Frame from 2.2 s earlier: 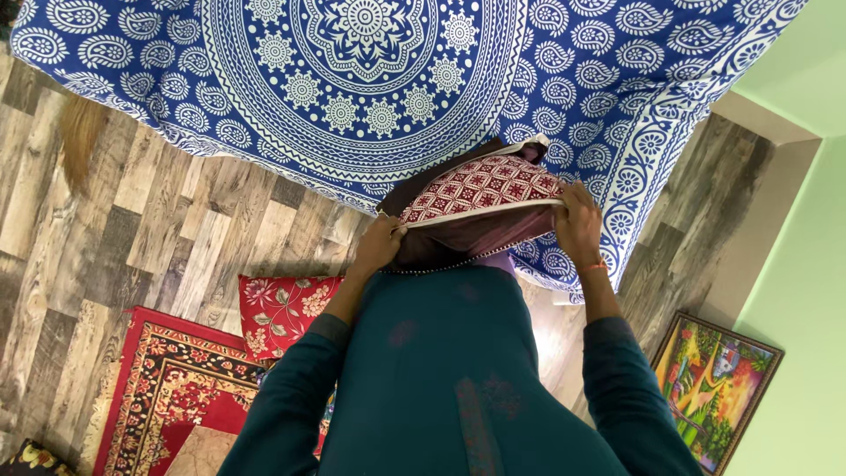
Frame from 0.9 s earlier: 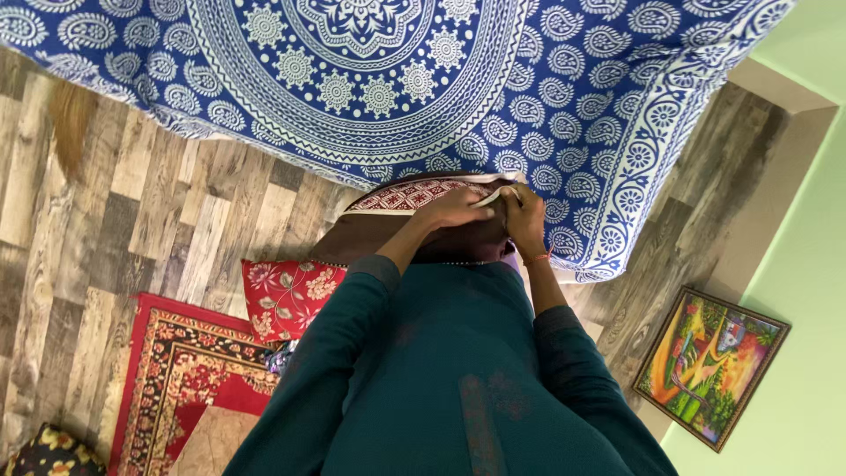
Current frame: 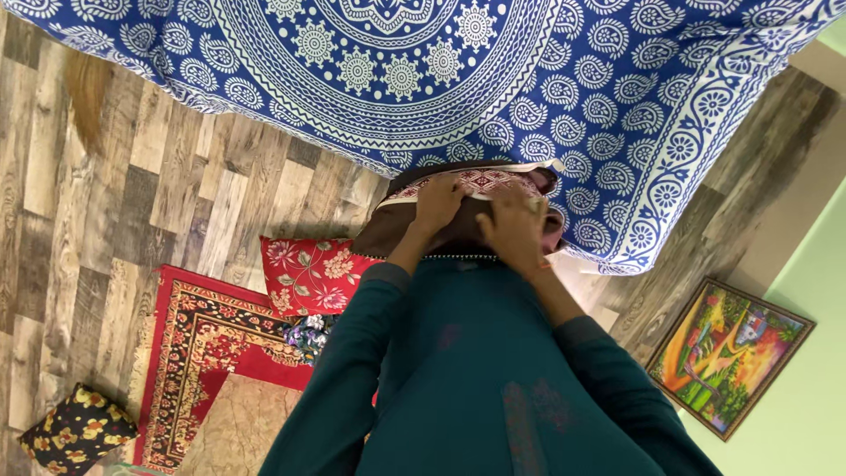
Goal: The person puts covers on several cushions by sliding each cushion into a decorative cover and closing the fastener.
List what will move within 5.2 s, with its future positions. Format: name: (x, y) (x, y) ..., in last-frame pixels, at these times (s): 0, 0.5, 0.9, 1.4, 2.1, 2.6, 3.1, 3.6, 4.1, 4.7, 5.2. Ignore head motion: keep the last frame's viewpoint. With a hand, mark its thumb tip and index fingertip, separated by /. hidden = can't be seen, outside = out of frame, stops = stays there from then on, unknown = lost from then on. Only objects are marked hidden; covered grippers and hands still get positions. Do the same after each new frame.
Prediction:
cushion in a brown leaf-pattern cover: (463, 214) (463, 223) (480, 220) (506, 220) (491, 218) (488, 213) (483, 207) (488, 211) (481, 206) (484, 208) (491, 213)
left hand: (468, 189)/(458, 190) (395, 200)/(392, 193) (425, 195)/(429, 196) (468, 195)/(466, 194) (444, 216)/(442, 211) (490, 192)/(490, 182) (488, 212)/(488, 205) (485, 219)/(492, 195) (519, 192)/(522, 189) (531, 227)/(530, 220) (551, 202)/(550, 196)
right hand: (480, 217)/(494, 192) (473, 219)/(481, 217) (530, 213)/(528, 204) (472, 225)/(483, 216) (465, 215)/(476, 210) (506, 232)/(513, 226) (507, 196)/(511, 191) (519, 226)/(533, 214) (536, 209)/(546, 205) (538, 223)/(545, 225) (566, 224)/(574, 225)

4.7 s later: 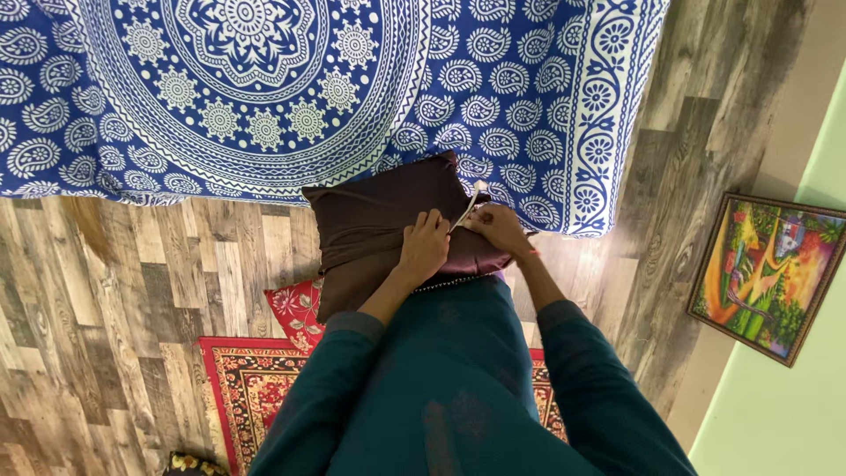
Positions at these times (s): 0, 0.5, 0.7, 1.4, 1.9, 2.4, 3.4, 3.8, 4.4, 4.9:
cushion in a brown leaf-pattern cover: (403, 230) (413, 233) (438, 223) (450, 203) (452, 203) (445, 207) (451, 197) (462, 200) (459, 224) (509, 237)
left hand: (449, 238)/(446, 232) (468, 203)/(467, 195) (484, 205)/(486, 202) (514, 236)/(512, 224) (506, 237)/(508, 217) (472, 257)/(459, 223) (382, 223)/(350, 213) (388, 212)/(382, 199) (389, 273)/(394, 274) (388, 246)/(391, 251)
right hand: (467, 225)/(478, 222) (495, 217)/(506, 214) (501, 213)/(515, 211) (531, 221)/(533, 220) (517, 231)/(501, 205) (505, 210)/(505, 209) (513, 254)/(507, 232) (564, 204)/(559, 201) (586, 203)/(578, 202) (685, 191)/(679, 200)

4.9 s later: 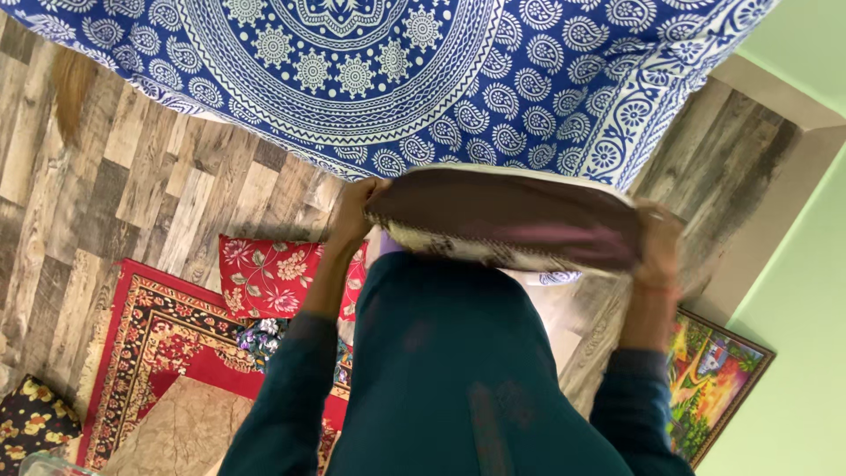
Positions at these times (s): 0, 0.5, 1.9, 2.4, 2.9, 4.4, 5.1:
cushion in a brown leaf-pattern cover: (502, 218) (469, 218) (478, 217) (472, 215) stops
left hand: (389, 188)/(388, 196) (377, 204)/(376, 203) (421, 198)/(415, 190) (433, 209)/(439, 195) (431, 219)/(446, 208) (415, 191)/(414, 185) (430, 218)/(427, 213)
right hand: (660, 227)/(653, 233) (583, 210)/(577, 220) (569, 224)/(571, 218) (561, 211)/(565, 208) (560, 223)/(565, 221) (434, 206)/(436, 202) (452, 201)/(452, 197)

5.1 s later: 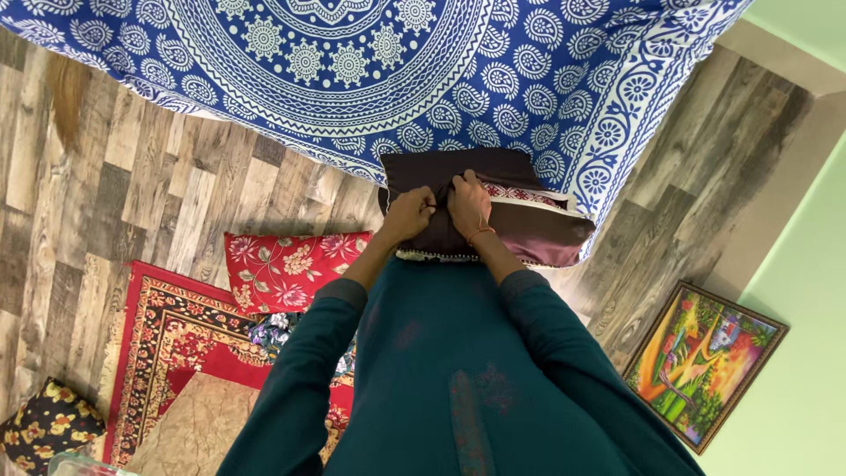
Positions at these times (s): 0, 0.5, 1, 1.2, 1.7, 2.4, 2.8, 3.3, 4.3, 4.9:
cushion in a brown leaf-pattern cover: (476, 209) (478, 211) (479, 210) (479, 207) (477, 207) (475, 203) (469, 203) (470, 199) (455, 188) (448, 189)
left hand: (434, 210)/(431, 204) (451, 209)/(447, 200) (463, 197)/(461, 194) (464, 201)/(463, 197) (482, 216)/(479, 200) (500, 204)/(505, 193) (499, 224)/(508, 215) (498, 223)/(505, 215) (522, 206)/(530, 202) (517, 247)/(522, 209)
right hand: (455, 191)/(456, 187) (496, 208)/(493, 204) (498, 200)/(495, 199) (495, 193)/(495, 191) (508, 204)/(525, 181) (506, 237)/(517, 214) (503, 229)/(505, 227) (559, 244)/(571, 239) (526, 209)/(548, 215) (522, 212)/(524, 214)

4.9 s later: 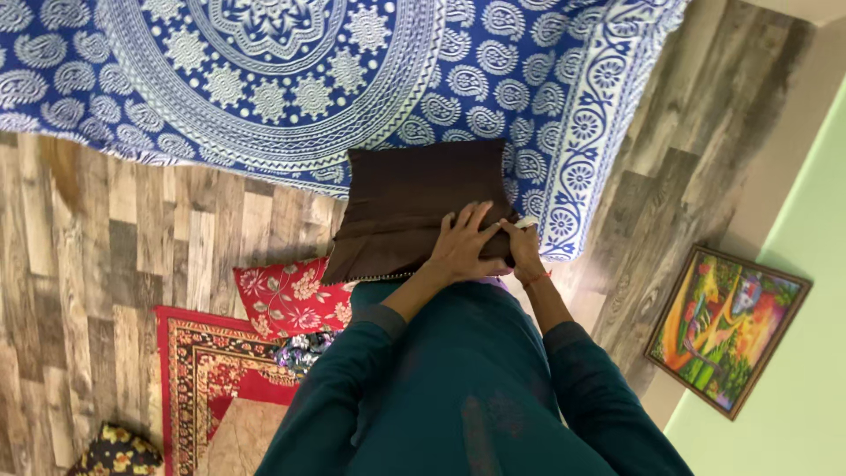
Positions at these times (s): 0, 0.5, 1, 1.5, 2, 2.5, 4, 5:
cushion in a brown leaf-pattern cover: (423, 212) (396, 207) (444, 191) (484, 155) (452, 101) (414, 69) (425, 249) (506, 181)
left hand: (499, 264)/(499, 224) (437, 251)/(448, 213) (343, 212)/(329, 179) (312, 163)/(334, 143) (278, 166)/(309, 134) (261, 151)/(286, 124) (464, 314)/(492, 287) (501, 269)/(489, 199)
right hand: (503, 220)/(506, 221) (482, 212)/(480, 209) (597, 131)/(580, 107) (449, 222)/(494, 161) (464, 229)/(489, 196) (401, 270)/(397, 247) (526, 222)/(487, 226) (569, 268)/(555, 245)

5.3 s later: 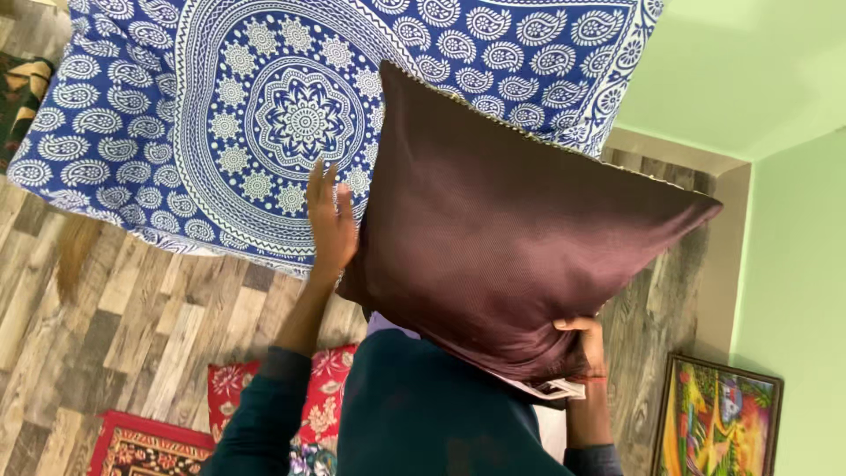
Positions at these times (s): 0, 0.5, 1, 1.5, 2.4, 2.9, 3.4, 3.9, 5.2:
cushion in a brown leaf-pattern cover: (500, 227) (473, 246) (470, 241) (445, 290) (422, 289) (425, 279) (413, 231) (392, 223) (265, 119)
left hand: (345, 181)/(333, 159) (444, 202)/(435, 156) (338, 248)/(360, 250) (344, 276)/(356, 283) (461, 321)/(439, 255) (455, 309)/(450, 244) (367, 198)/(367, 188) (285, 218)/(299, 208) (159, 143)/(170, 141)
right hand: (557, 316)/(548, 286) (537, 317)/(531, 309) (539, 302)/(523, 286) (530, 304)/(512, 298) (484, 264)/(474, 272) (488, 261)/(478, 273) (518, 265)/(500, 267) (521, 251)/(513, 249) (324, 140)/(337, 129)

